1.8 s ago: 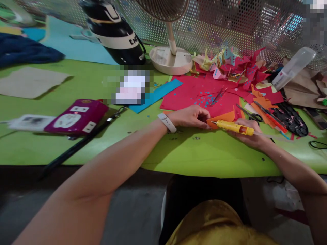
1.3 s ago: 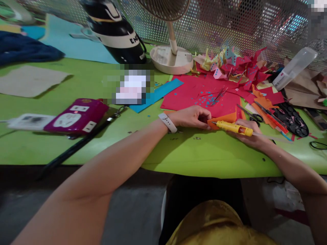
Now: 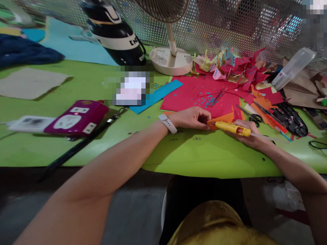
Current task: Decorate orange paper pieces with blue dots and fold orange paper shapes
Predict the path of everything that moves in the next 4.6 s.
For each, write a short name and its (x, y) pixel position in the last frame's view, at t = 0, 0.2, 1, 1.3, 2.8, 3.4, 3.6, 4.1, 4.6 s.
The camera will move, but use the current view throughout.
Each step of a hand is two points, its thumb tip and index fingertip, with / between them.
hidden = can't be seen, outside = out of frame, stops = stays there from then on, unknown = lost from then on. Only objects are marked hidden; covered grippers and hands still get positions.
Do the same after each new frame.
orange folded paper piece: (222, 119) (222, 119) (222, 119) (221, 119) (216, 124) (218, 125) stops
yellow hot glue gun: (232, 128) (232, 128) (231, 128) (231, 130) (291, 121) (293, 125) stops
metal tweezers: (219, 96) (219, 96) (219, 96) (219, 96) (219, 96) (219, 96) (219, 96) (217, 98) (239, 83)
left hand: (213, 131)/(206, 128) (213, 131)/(207, 128) (213, 131)/(206, 129) (213, 131)/(206, 128) (199, 124)/(200, 124) (199, 126)/(203, 126) stops
right hand: (230, 133)/(237, 135) (230, 133)/(238, 135) (230, 134)/(238, 135) (232, 133)/(236, 135) (289, 129)/(291, 122) (243, 108)/(237, 105) (224, 97)/(217, 96) (220, 97)/(219, 100) (234, 89)/(231, 83)

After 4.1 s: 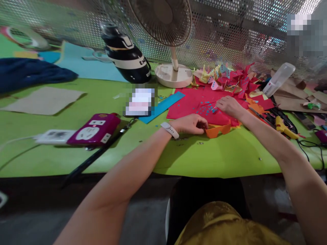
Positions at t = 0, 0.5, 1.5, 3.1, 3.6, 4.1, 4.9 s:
metal tweezers: (216, 106) (234, 94) (235, 102) (233, 110) (233, 110) (235, 108) (235, 121)
left hand: (203, 133)/(205, 133) (203, 133)/(205, 133) (202, 132)/(205, 132) (202, 132)/(205, 132) (202, 132)/(205, 132) (202, 131)/(205, 131) (205, 125)/(203, 127)
right hand: (218, 105)/(217, 108) (230, 97)/(227, 93) (224, 102)/(224, 103) (225, 110)/(224, 110) (225, 110)/(224, 111) (226, 108)/(225, 109) (222, 120)/(219, 121)

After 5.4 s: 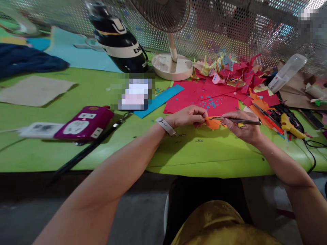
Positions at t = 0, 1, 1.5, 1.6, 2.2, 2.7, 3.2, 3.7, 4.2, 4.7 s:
orange folded paper piece: (217, 123) (220, 125) (219, 125) (219, 125) (219, 126) (218, 126) (222, 117) stops
metal tweezers: (239, 120) (239, 110) (239, 110) (240, 110) (240, 110) (238, 117) (241, 114) stops
left hand: (205, 123)/(204, 124) (204, 125)/(204, 125) (204, 125)/(203, 126) (204, 126)/(203, 126) (204, 126)/(204, 126) (204, 125)/(204, 124) (212, 109)/(210, 99) (216, 113)/(213, 103) (216, 112)/(213, 107) (215, 113)/(213, 107)
right hand: (222, 120)/(220, 120) (227, 109)/(227, 110) (226, 110)/(226, 111) (226, 110)/(226, 111) (226, 110)/(226, 111) (221, 116)/(219, 114) (220, 113)/(223, 108) stops

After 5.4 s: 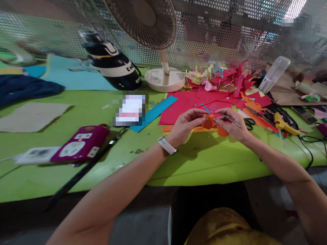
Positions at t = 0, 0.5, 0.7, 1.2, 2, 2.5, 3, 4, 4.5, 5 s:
orange folded paper piece: (215, 122) (216, 122) (216, 121) (214, 116) (208, 107) (213, 110) (215, 111) (213, 110) (209, 108) (210, 109)
yellow hot glue gun: (282, 124) (282, 124) (282, 124) (282, 124) (281, 123) (281, 123) (283, 122) (295, 109) (228, 115) (227, 118)
metal tweezers: (231, 120) (233, 115) (233, 116) (234, 106) (235, 124) stops
left hand: (208, 120)/(206, 114) (200, 110)/(202, 115) (207, 118)/(204, 119) (205, 115)/(200, 115) (201, 111)/(195, 109) (203, 112)/(198, 111) (206, 113)/(199, 113) (206, 113)/(201, 113) (204, 113)/(201, 112) (206, 114)/(203, 114)
right hand: (213, 120)/(214, 114) (216, 116)/(216, 112) (217, 115)/(216, 112) (232, 111)/(226, 110) (270, 121)/(265, 116) (285, 130)/(283, 120) (283, 126)/(285, 121) (282, 115)/(289, 113) (219, 125)/(221, 125) (219, 127)/(222, 128)

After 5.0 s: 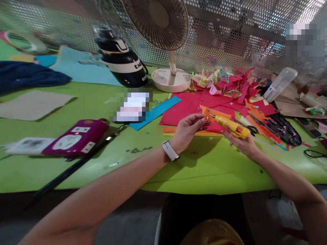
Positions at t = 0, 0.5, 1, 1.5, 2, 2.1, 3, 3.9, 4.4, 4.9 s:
orange folded paper piece: (214, 114) (214, 113) (214, 113) (214, 113) (215, 113) (215, 113) (212, 113) (204, 102) (203, 100) (199, 98)
yellow hot glue gun: (231, 126) (231, 126) (232, 126) (232, 126) (232, 126) (232, 126) hidden (279, 129) (281, 133) (284, 135)
left hand: (209, 119)/(206, 118) (210, 119)/(207, 118) (211, 119)/(208, 118) (210, 120)/(207, 119) (210, 119)/(208, 118) (210, 119)/(208, 118) (210, 120)/(208, 118) (195, 104)/(192, 104) (192, 102)/(188, 102) (189, 100)/(185, 100)

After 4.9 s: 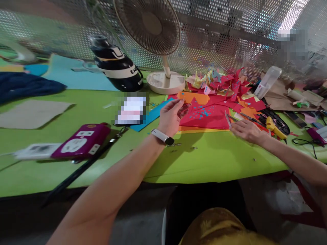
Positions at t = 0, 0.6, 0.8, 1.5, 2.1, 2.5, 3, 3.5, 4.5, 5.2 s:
orange folded paper piece: (194, 98) (195, 99) (193, 97) (190, 97) (192, 98) (192, 98) (193, 99) (193, 99) (203, 108) (205, 108)
metal tweezers: (228, 120) (232, 109) (229, 109) (217, 111) (216, 111) (217, 111) (216, 111) (217, 112) (222, 114) (222, 115)
left hand: (185, 100)/(181, 100) (186, 101)/(182, 101) (183, 100)/(179, 100) (182, 99)/(178, 100) (183, 100)/(180, 100) (184, 100)/(181, 101) (185, 101)/(182, 101) (186, 101)/(183, 102) (201, 112)/(198, 112) (202, 113)/(200, 112)
right hand: (235, 130)/(230, 131) (225, 113)/(226, 115) (221, 111)/(220, 111) (208, 112)/(207, 112) (208, 112)/(207, 113) (209, 111)/(208, 112) (208, 112)/(207, 112) (209, 112)/(208, 112) (214, 114)/(210, 114) (214, 115)/(209, 113)

